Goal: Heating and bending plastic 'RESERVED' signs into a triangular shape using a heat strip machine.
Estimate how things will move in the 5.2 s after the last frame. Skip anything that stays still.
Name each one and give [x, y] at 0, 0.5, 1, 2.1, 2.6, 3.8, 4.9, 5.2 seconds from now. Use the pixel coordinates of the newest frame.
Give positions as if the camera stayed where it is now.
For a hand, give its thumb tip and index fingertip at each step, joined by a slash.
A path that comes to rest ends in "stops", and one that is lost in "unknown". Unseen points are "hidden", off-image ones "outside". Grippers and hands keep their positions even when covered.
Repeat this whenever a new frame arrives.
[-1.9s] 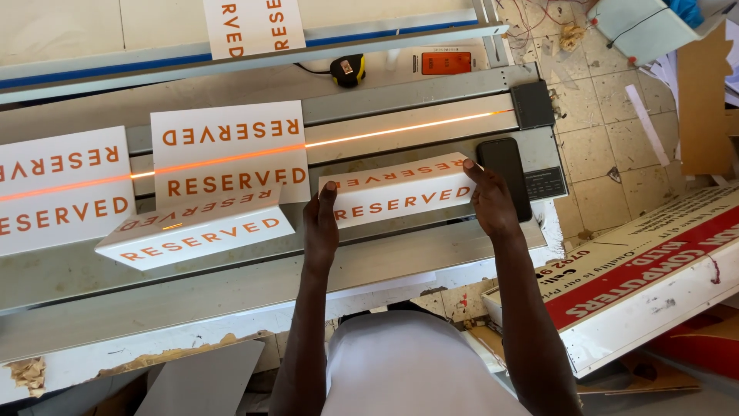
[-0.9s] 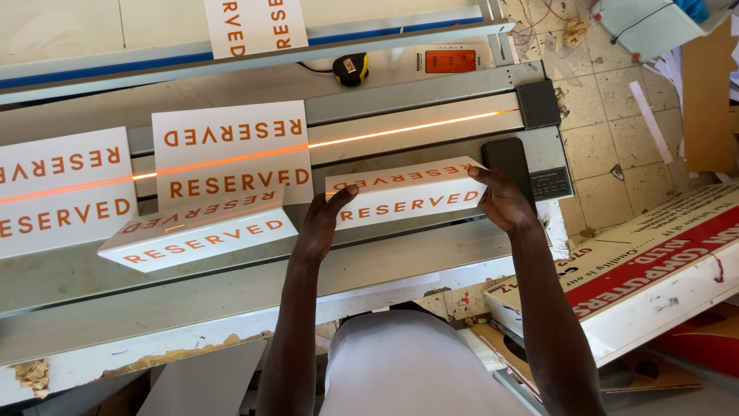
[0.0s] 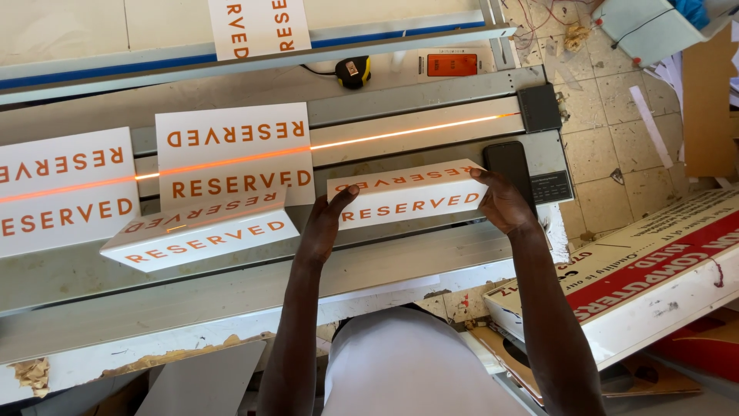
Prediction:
folded white RESERVED sign: [406, 196] [416, 132] [413, 118] [410, 114] [410, 116] [404, 121] [415, 118] [415, 119]
left hand: [365, 181]/[341, 187] [355, 161]/[345, 144] [358, 158]/[352, 153] [355, 127]/[352, 136] [355, 127]/[352, 129] [361, 140]/[358, 143] [357, 151]/[357, 108] [358, 150]/[357, 107]
right hand: [471, 170]/[456, 176] [475, 141]/[484, 135] [484, 127]/[474, 120] [477, 116]/[466, 111] [476, 119]/[467, 116] [461, 122]/[456, 91] [471, 135]/[459, 85] [471, 136]/[463, 83]

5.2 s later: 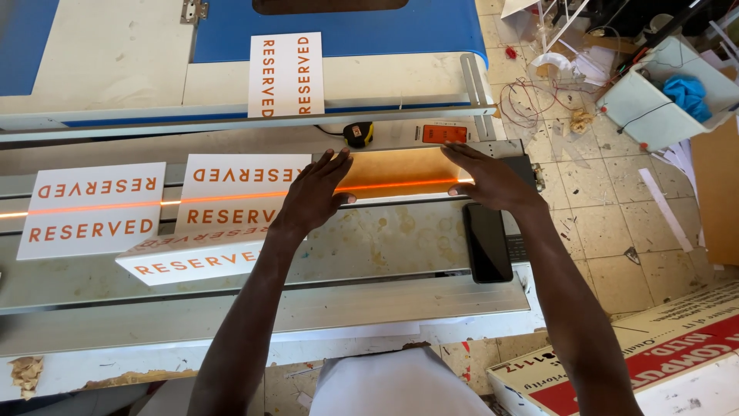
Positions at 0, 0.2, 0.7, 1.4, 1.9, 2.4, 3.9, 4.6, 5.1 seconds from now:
folded white RESERVED sign: [401, 174] [400, 174] [400, 175] [398, 175] [399, 175] [396, 175] [402, 181] [400, 198] [388, 232]
left hand: [349, 197]/[352, 161] [347, 198]/[352, 161] [352, 198]/[352, 161] [354, 200]/[352, 160] [354, 201]/[352, 160] [352, 198]/[353, 157] [353, 215]/[351, 154] [330, 204]/[328, 203] [326, 238]/[311, 208]
right hand: [449, 193]/[444, 149] [449, 193]/[444, 149] [450, 194]/[443, 148] [449, 195]/[442, 146] [449, 196]/[442, 145] [448, 195]/[441, 146] [457, 176]/[470, 136] [476, 189]/[471, 191] [438, 244]/[462, 218]

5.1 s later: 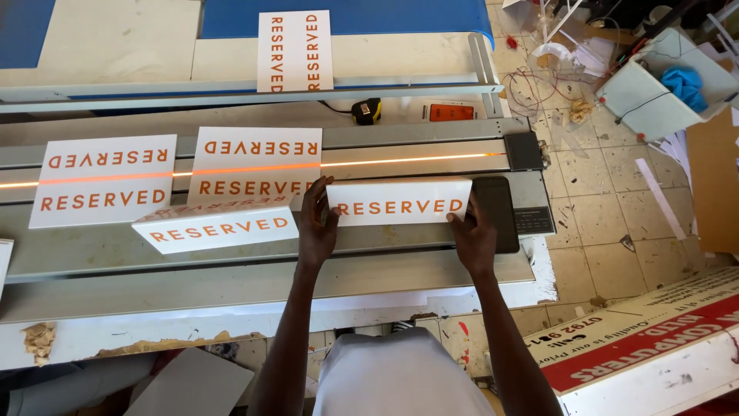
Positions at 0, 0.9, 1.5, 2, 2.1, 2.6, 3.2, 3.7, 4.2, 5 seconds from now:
folded white RESERVED sign: [217, 226] [217, 226] [217, 226] [366, 217] [389, 213] [398, 205] [399, 207] [400, 212] [401, 212] [407, 213]
left hand: [339, 208]/[325, 177] [341, 221]/[332, 190] [161, 248]/[112, 248] [303, 238]/[285, 217] [325, 229]/[314, 210] [340, 225]/[330, 185] [336, 236]/[335, 188] [338, 239]/[336, 190] [344, 230]/[339, 193] [348, 248]/[341, 195]
right hand: [447, 216]/[471, 191] [448, 226]/[467, 193] [309, 256]/[311, 219] [441, 228]/[460, 209] [461, 226]/[477, 209] [452, 224]/[478, 188] [442, 233]/[462, 183] [445, 239]/[458, 190] [449, 236]/[459, 191] [452, 231]/[467, 203]

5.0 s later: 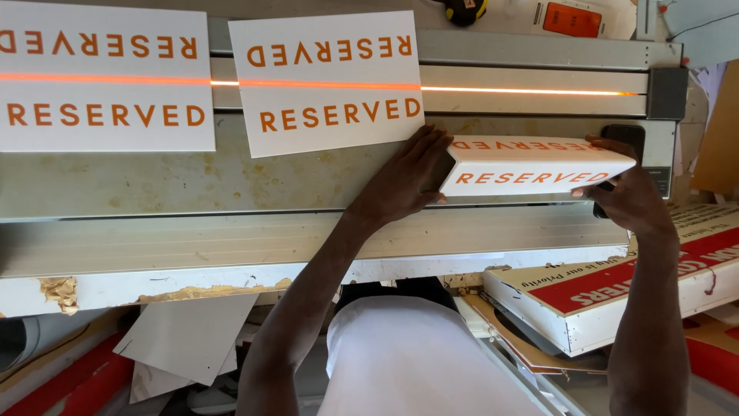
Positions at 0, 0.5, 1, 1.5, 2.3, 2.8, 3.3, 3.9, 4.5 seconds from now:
folded white RESERVED sign: [532, 170] [531, 170] [532, 170] [529, 169] [513, 165] [506, 166] [498, 162] stops
right hand: [572, 192]/[589, 157] [574, 198]/[589, 203] [576, 202]/[589, 141] [579, 200]/[585, 139] [573, 204]/[590, 136] [574, 203]/[587, 137] [558, 196]/[574, 136] [552, 192]/[574, 136] [559, 194]/[579, 134]

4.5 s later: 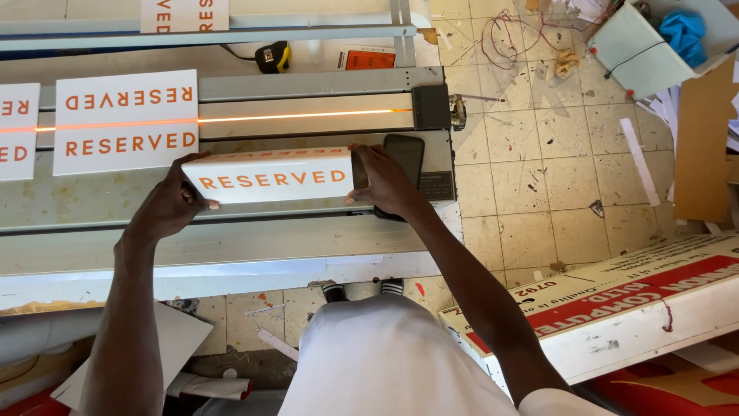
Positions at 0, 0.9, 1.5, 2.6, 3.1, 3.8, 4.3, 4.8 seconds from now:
folded white RESERVED sign: [270, 176] [276, 176] [283, 176] [282, 177] [283, 175] [291, 173] [290, 172] [302, 174]
left hand: [216, 206]/[204, 154] [220, 203]/[201, 150] [219, 201]/[202, 154] [219, 206]/[202, 154] [220, 205]/[202, 153] [230, 199]/[213, 155] [227, 201]/[211, 151] [250, 204]/[226, 152]

